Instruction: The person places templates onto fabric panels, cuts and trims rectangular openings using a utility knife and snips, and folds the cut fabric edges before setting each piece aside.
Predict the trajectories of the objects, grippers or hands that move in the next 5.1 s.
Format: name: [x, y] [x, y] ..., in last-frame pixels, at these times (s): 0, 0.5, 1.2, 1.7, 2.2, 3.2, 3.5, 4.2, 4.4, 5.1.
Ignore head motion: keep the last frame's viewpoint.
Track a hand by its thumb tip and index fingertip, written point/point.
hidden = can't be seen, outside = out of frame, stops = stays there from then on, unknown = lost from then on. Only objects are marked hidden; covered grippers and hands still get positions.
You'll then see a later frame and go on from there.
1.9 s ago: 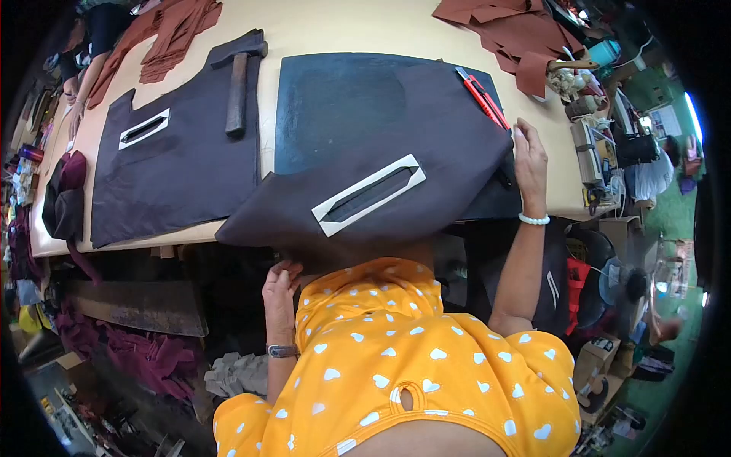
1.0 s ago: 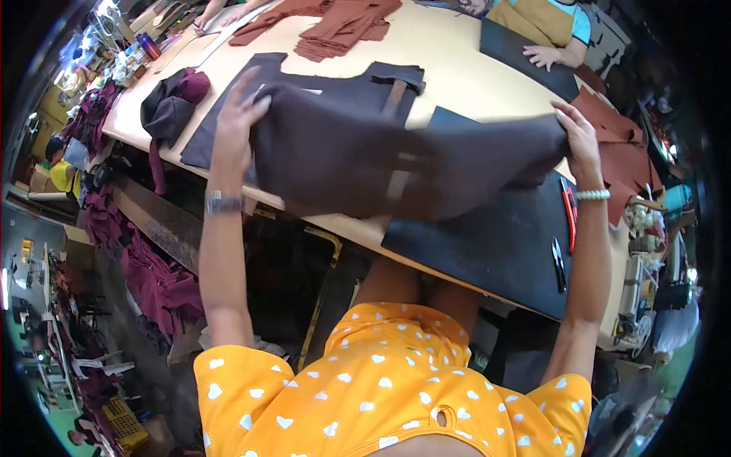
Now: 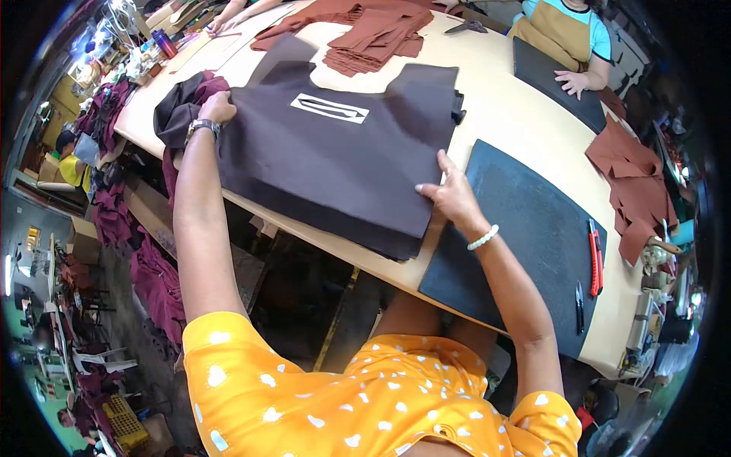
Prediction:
dark brown fabric panel with rectangular template: [331, 158] [321, 164] [319, 170] [324, 170] [332, 169] [333, 166] [336, 165] [295, 158] [285, 164] [307, 159]
hammer with wooden handle: [436, 125] [436, 125] [436, 125] [436, 125] [436, 125] [436, 125] [436, 123] [438, 117] [459, 123] [423, 120]
left hand: [226, 106]/[227, 93] [227, 127]/[229, 114] [224, 133]/[224, 114] [315, 106]/[318, 91] [321, 109]/[330, 104] [341, 118]/[332, 99] [338, 120]/[331, 101] [392, 139]/[375, 113] [392, 141]/[373, 115] [390, 139]/[362, 100]
right hand: [419, 187]/[444, 152] [413, 199]/[435, 157] [413, 195]/[437, 156] [406, 192]/[436, 155] [408, 190]/[436, 157] [414, 135]/[399, 109] [443, 112]/[454, 106] [429, 127]/[451, 107] [452, 116]/[471, 102] [409, 124]/[429, 109]

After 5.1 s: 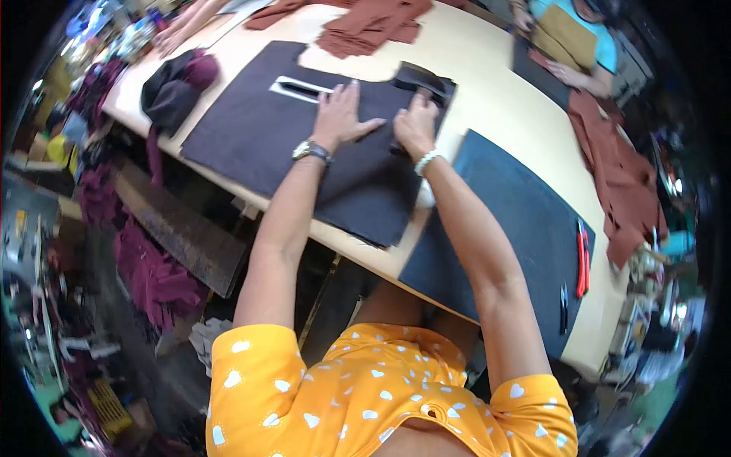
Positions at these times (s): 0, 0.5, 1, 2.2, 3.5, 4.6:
dark brown fabric panel with rectangular template: [291, 139] [319, 147] stops
dark brown fabric panel with rectangular template: hidden [558, 414] [521, 410] [569, 376] [492, 261] [497, 267]
black thread snips: [563, 308] [563, 308] [563, 308] [563, 308] [563, 308] [546, 307]
left hand: [379, 123]/[352, 82] [368, 130]/[364, 103] [366, 192]/[356, 158] [508, 235]/[541, 236] [484, 129]/[488, 123] [523, 340]/[536, 319]
right hand: [399, 109]/[421, 95] [456, 363]/[460, 348] [527, 438]/[523, 449] [506, 382]/[520, 376] [525, 302]/[533, 300] [550, 323]/[553, 314]

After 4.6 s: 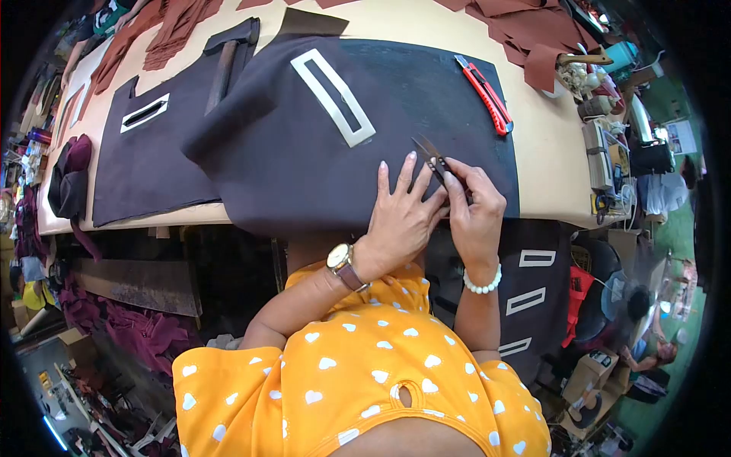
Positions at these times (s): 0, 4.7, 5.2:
dark brown fabric panel with rectangular template: [326, 149] [340, 153] [340, 153]
black thread snips: [435, 161] [470, 174] [470, 174]

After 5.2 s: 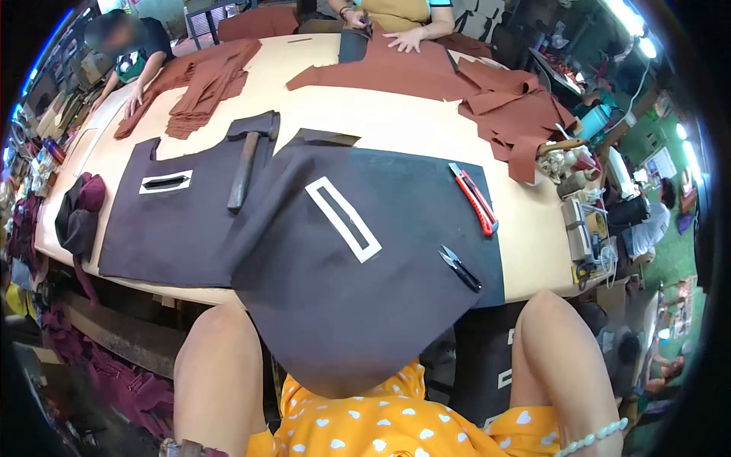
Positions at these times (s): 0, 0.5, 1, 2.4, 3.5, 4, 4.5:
dark brown fabric panel with rectangular template: [348, 257] [348, 257] [348, 257] [345, 244] hidden [332, 248] [340, 258]
red utility knife: [474, 200] [474, 200] [474, 200] [469, 194] [349, 222] [347, 214] [335, 198]

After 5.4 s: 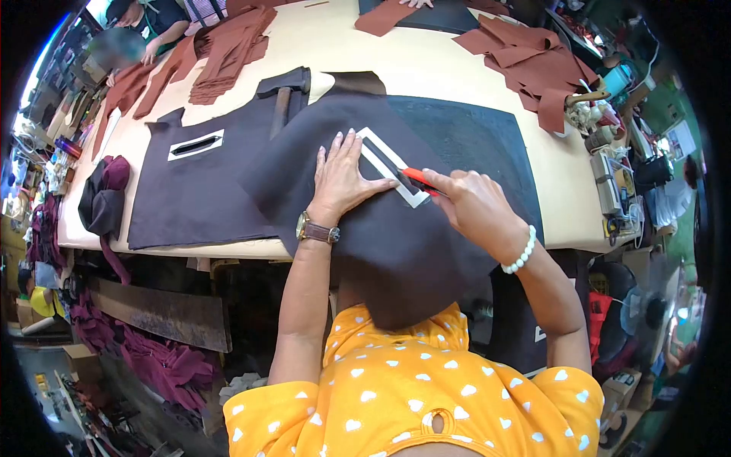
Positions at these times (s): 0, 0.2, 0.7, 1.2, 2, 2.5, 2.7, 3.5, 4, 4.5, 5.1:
dark brown fabric panel with rectangular template: [383, 203] [380, 203] [394, 205] [387, 204] [382, 216] [387, 201] [386, 203] [386, 196] [385, 197] [387, 197] [393, 191]
red utility knife: [423, 181] [436, 199] [507, 152] [508, 159] stops
black thread snips: [499, 201] [499, 201] [499, 201] [502, 199] [411, 206] [417, 209] [419, 211] [423, 198] [423, 199] [429, 203] [427, 219]
left hand: [394, 185]/[356, 134] [393, 186]/[355, 134] [286, 163]/[249, 148] [287, 140]/[292, 139] [339, 165]/[336, 169] [361, 154]/[352, 148] [352, 151]/[352, 148] [388, 175]/[387, 166] [395, 185]/[393, 177] [396, 182]/[395, 175] [403, 196]/[402, 198]
right hand: [442, 196]/[427, 173] [458, 219]/[444, 192] [513, 160]/[517, 160] [499, 210]/[504, 195] [418, 198]/[405, 192] [425, 204]/[413, 198] [429, 206]/[416, 198] [428, 191]/[426, 196] [427, 191]/[428, 197] [432, 197]/[435, 202] [435, 209]/[429, 219]

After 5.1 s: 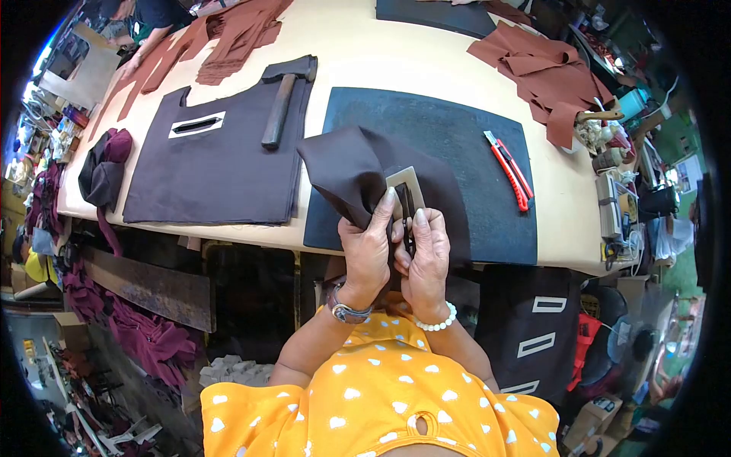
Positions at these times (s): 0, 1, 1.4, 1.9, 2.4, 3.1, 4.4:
dark brown fabric panel with rectangular template: [386, 189] [390, 190] [382, 198] [371, 193] [347, 196] [289, 240] [352, 177]
black thread snips: [409, 223] [413, 217] [447, 249] [416, 233] [428, 227] [481, 208] [408, 203]
left hand: [389, 196]/[388, 198] [396, 197]/[397, 202] [387, 192]/[386, 183] [390, 217]/[394, 203] [334, 180]/[330, 161] [274, 192]/[265, 168] [378, 181]/[380, 173]
right hand: [422, 212]/[415, 223] [423, 211]/[424, 219] [417, 233]/[423, 219] [408, 214]/[403, 203] [416, 229]/[416, 216] [457, 206]/[462, 201] [415, 192]/[418, 195]

